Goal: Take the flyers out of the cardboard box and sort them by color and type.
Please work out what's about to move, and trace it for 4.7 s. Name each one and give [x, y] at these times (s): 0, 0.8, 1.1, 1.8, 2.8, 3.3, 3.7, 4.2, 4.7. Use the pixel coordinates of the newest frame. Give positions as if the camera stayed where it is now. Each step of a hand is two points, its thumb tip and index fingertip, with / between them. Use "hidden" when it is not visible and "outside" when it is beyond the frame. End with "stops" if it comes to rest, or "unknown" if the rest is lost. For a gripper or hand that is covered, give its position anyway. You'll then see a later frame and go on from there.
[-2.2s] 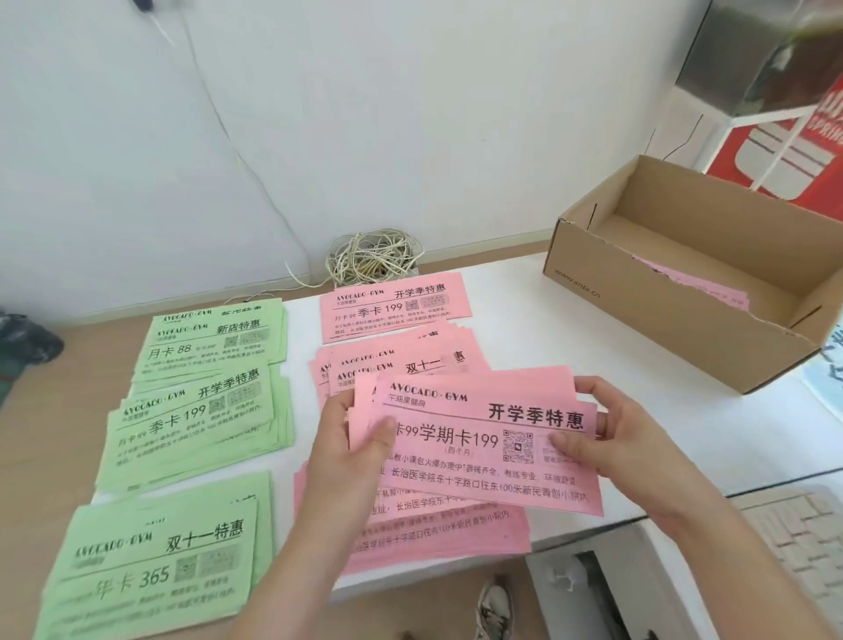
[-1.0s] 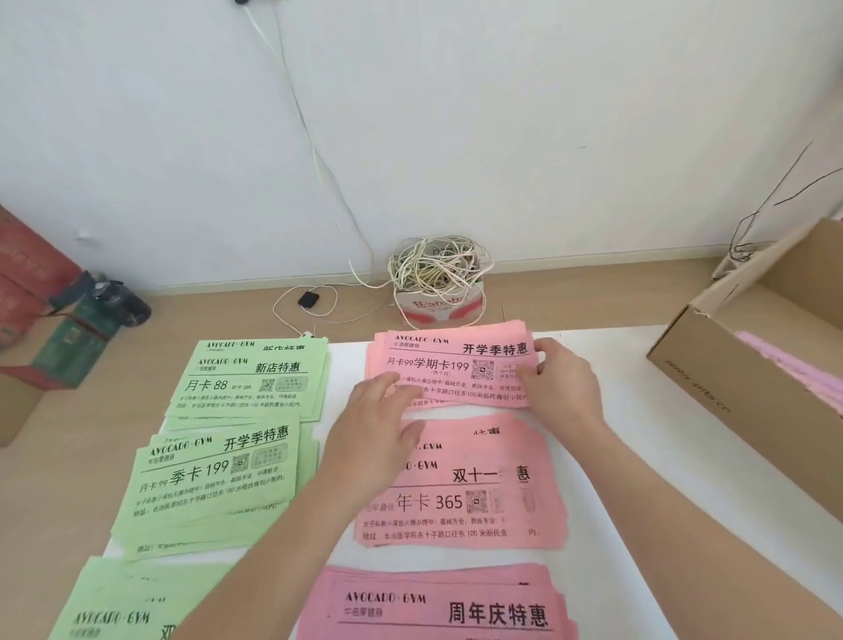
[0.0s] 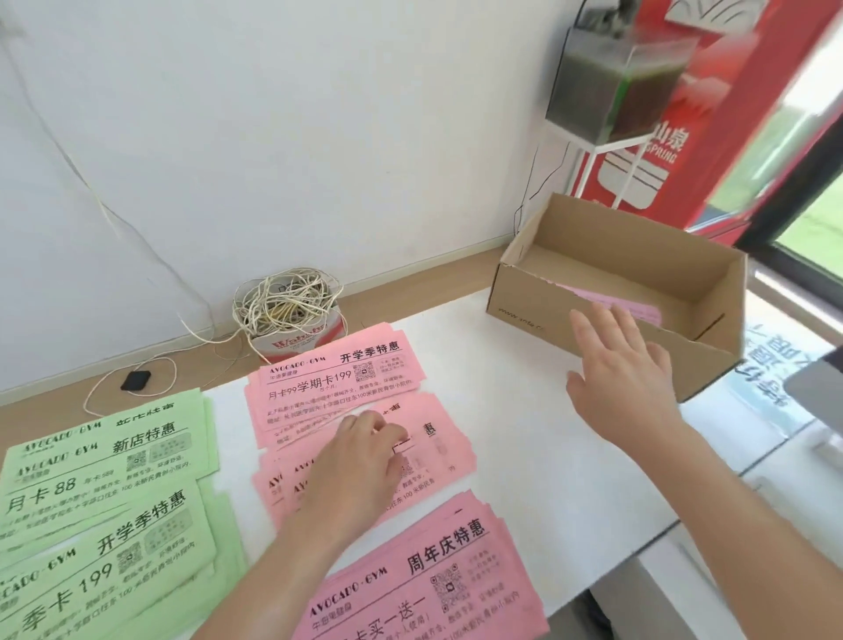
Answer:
cardboard box: [616, 293] [633, 289] [625, 317] [610, 331] [620, 305] [611, 303] stops
pair of pink 199 semester-card flyers: [613, 305] [613, 305] [592, 358] [607, 308] [560, 470] [578, 472] [573, 471] [585, 467] [606, 470]
left hand: [404, 443]/[408, 422] [534, 360]/[555, 356] [545, 361]/[561, 360] [560, 285]/[570, 288] [483, 447]/[509, 442] [536, 456]/[526, 423] [519, 485]/[509, 441] [518, 469]/[539, 465] [548, 471]/[521, 415]
right hand: [577, 366]/[580, 308] [648, 359]/[638, 337] [608, 384]/[591, 313] [626, 308]/[624, 308] [621, 390]/[622, 330] [612, 462]/[608, 425] [615, 464]/[611, 438] [628, 468]/[631, 400] [718, 447]/[698, 427]

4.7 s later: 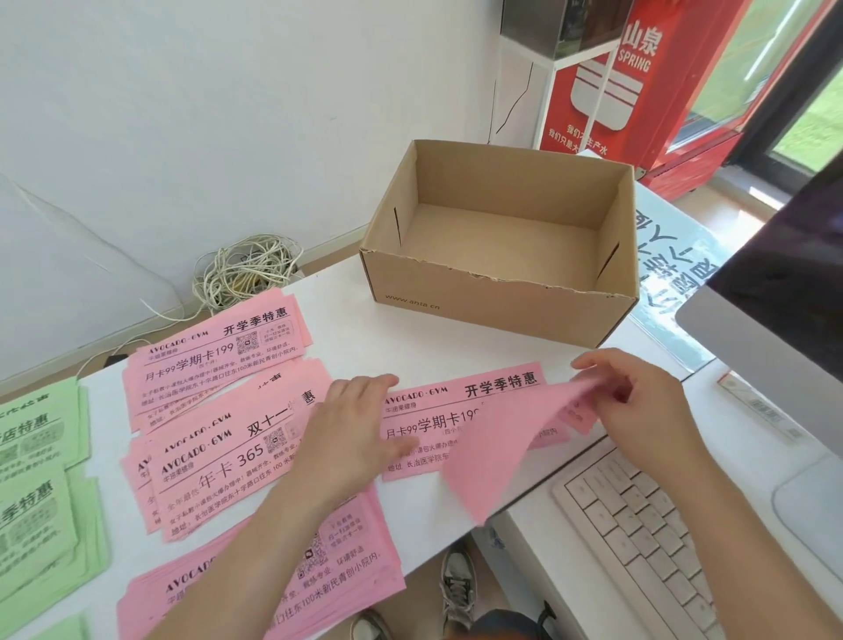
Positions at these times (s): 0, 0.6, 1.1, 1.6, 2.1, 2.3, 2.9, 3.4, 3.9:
pair of pink 199 semester-card flyers: [481, 425] [487, 405] [437, 403] [192, 378] [183, 365] [201, 356] stops
stack of pink anniversary flyers: [290, 574] [290, 574] [290, 574] [290, 574] [290, 574] [290, 574] [292, 567] [309, 611] [287, 524]
left hand: [418, 431]/[397, 375] [380, 381]/[392, 372] [358, 414]/[360, 394] [130, 442]/[98, 414] [121, 419]/[88, 388] [129, 395]/[109, 356] outside/[250, 603] outside outside/[153, 599]
right hand: [595, 392]/[570, 372] [571, 379]/[557, 378] [501, 379]/[500, 337] [303, 397]/[307, 356] [300, 397]/[304, 371] [303, 426]/[304, 384] [352, 545]/[366, 479] [362, 610]/[380, 553] [356, 531]/[334, 497]

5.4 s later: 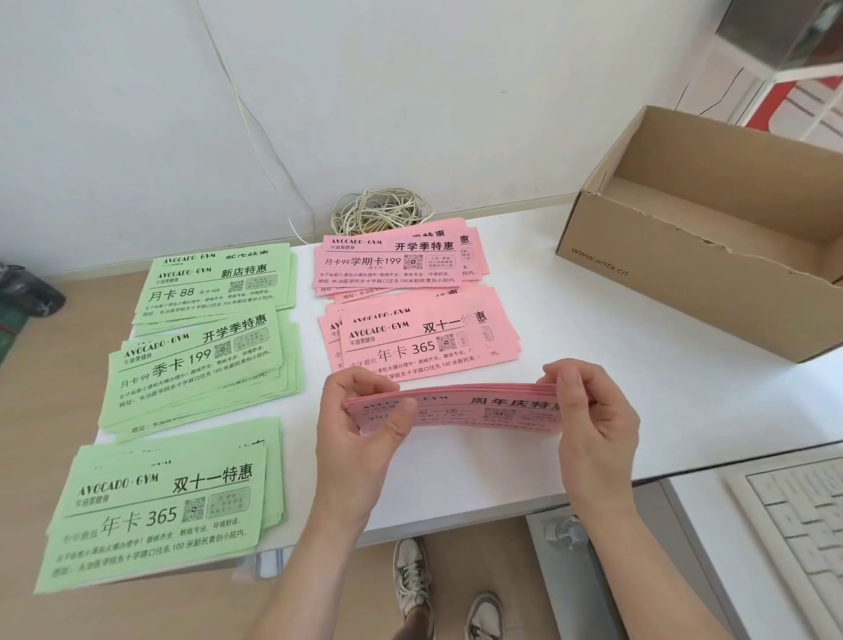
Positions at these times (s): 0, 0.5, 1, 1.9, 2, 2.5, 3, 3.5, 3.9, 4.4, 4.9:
stack of pink anniversary flyers: [458, 408] [435, 431] [434, 435] [443, 455] [442, 456] [446, 459] [452, 458] stops
stack of green 365 annual-card flyers: [161, 508] [161, 508] [161, 508] [161, 508] [161, 508] [161, 508] [161, 508] [161, 508] [161, 508] [170, 510] [114, 488]
left hand: [414, 399]/[389, 384] [383, 450]/[374, 435] [372, 452]/[369, 453] [407, 520]/[349, 427] [412, 529]/[355, 410] [435, 518]/[428, 394] [436, 526]/[422, 397] [441, 529]/[414, 383] [104, 515]/[92, 478] [98, 498]/[80, 486] [8, 507]/outside
right hand: [565, 370]/[543, 368] [519, 425]/[508, 393] [522, 434]/[506, 414] [504, 431]/[511, 376] [483, 447]/[510, 372] [480, 518]/[437, 394] [501, 521]/[469, 386] [487, 514]/[484, 371] [330, 496]/[330, 434] [212, 512]/[238, 442] [180, 474]/[175, 393]

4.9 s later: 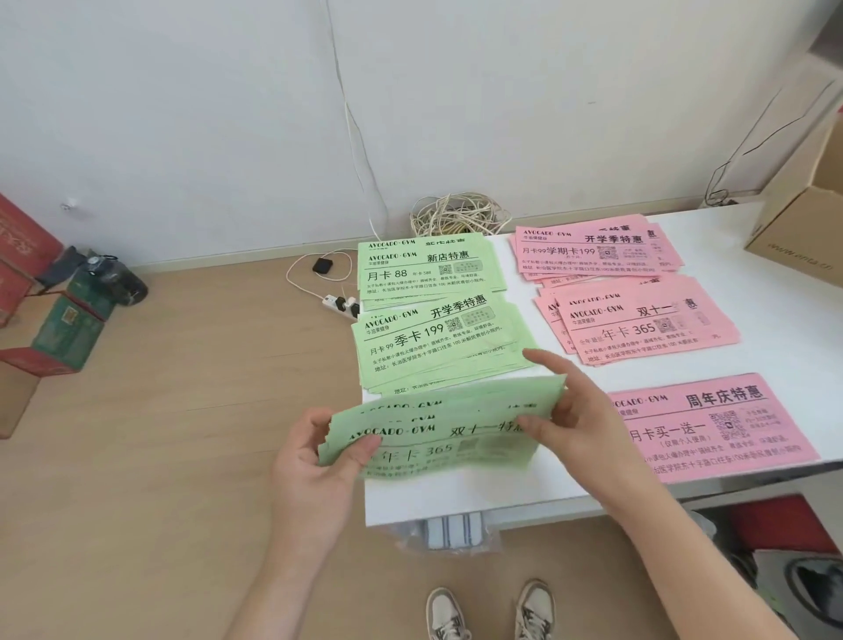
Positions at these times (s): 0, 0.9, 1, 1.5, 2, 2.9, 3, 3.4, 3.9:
stack of green 365 annual-card flyers: [441, 433] [466, 409] [460, 421] [468, 409] [463, 454] [464, 461] stops
left hand: [374, 441]/[357, 423] [403, 426]/[395, 395] [400, 444]/[398, 412] [406, 445]/[400, 417] [461, 506]/[442, 410] [475, 520]/[438, 412] [451, 507]/[394, 409] [433, 521]/[393, 449] [428, 523]/[396, 455]
right hand: [517, 420]/[522, 348] [562, 407]/[552, 370] [548, 430]/[538, 387] [531, 426]/[545, 381] [530, 437]/[521, 375] [507, 512]/[544, 406] [513, 513]/[553, 410] [518, 495]/[532, 449] [524, 532]/[539, 475]

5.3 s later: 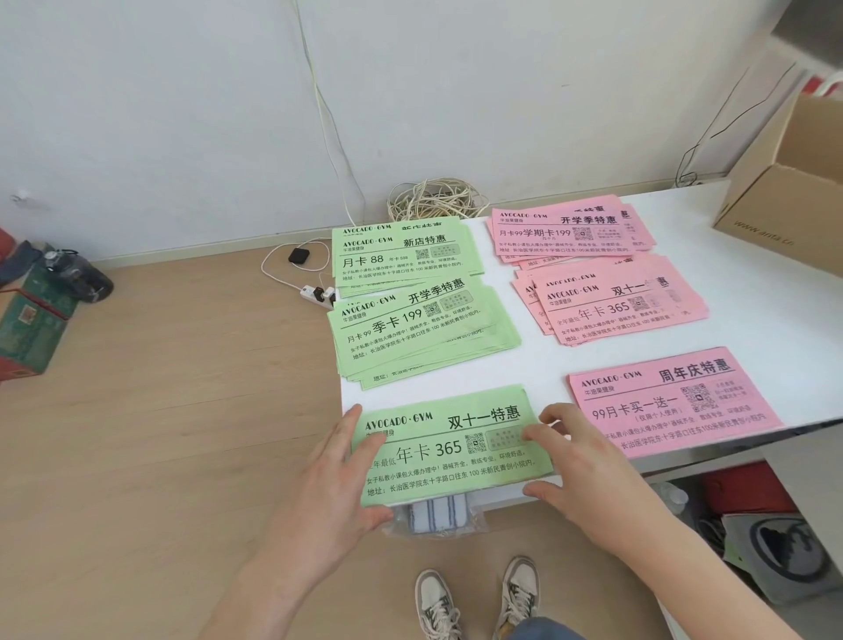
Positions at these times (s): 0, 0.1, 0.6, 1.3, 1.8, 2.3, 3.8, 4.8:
stack of green 199 season-card flyers: [424, 327] [424, 327] [424, 327] [409, 339] [402, 344] [417, 300] [415, 314] [416, 341]
left hand: [404, 504]/[391, 420] [404, 526]/[396, 450] [412, 475]/[406, 444] [350, 361]/[336, 348] [338, 361]/[331, 332] [364, 331]/[351, 302] [386, 340]/[382, 322] [397, 382]/[376, 308]
right hand: [523, 494]/[520, 437] [529, 515]/[522, 454] [503, 469]/[505, 438] [483, 328]/[486, 299] [470, 339]/[475, 312] [499, 297]/[495, 259] [484, 305]/[466, 288] [476, 315]/[453, 284]

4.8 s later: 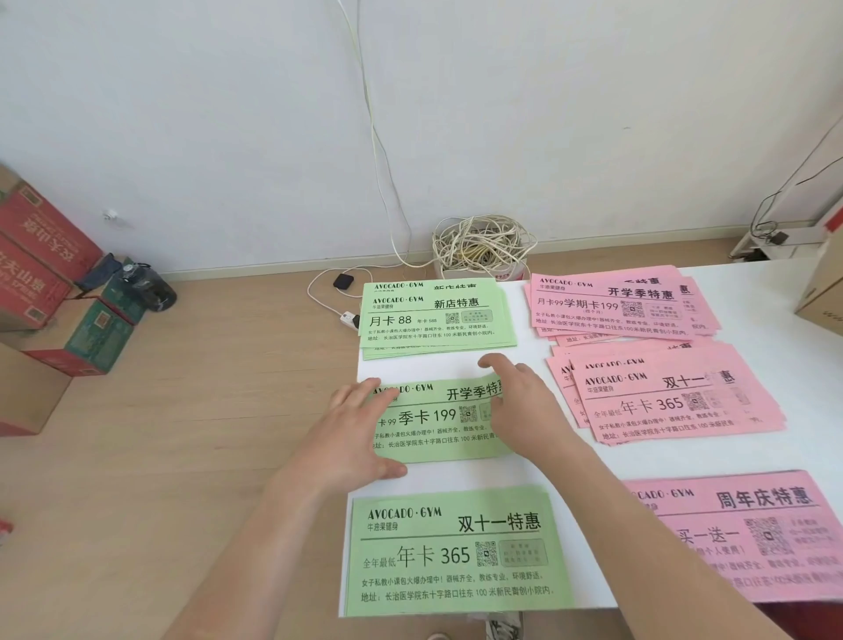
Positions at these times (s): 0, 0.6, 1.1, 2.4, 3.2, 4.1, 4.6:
stack of green 88 monthly-card flyers: [436, 317] [436, 317] [436, 317] [422, 297] [433, 300] [429, 320] [428, 314]
left hand: [409, 464]/[395, 378] [409, 464]/[402, 373] [414, 439]/[404, 351] [376, 322]/[368, 291] [378, 320]/[375, 283] [392, 343]/[370, 313] [395, 343]/[376, 316]
right hand: [502, 397]/[480, 359] [491, 449]/[497, 366] [492, 422]/[510, 374] [484, 311]/[491, 263] [487, 309]/[496, 272] [492, 319]/[490, 305] [493, 318]/[492, 313]

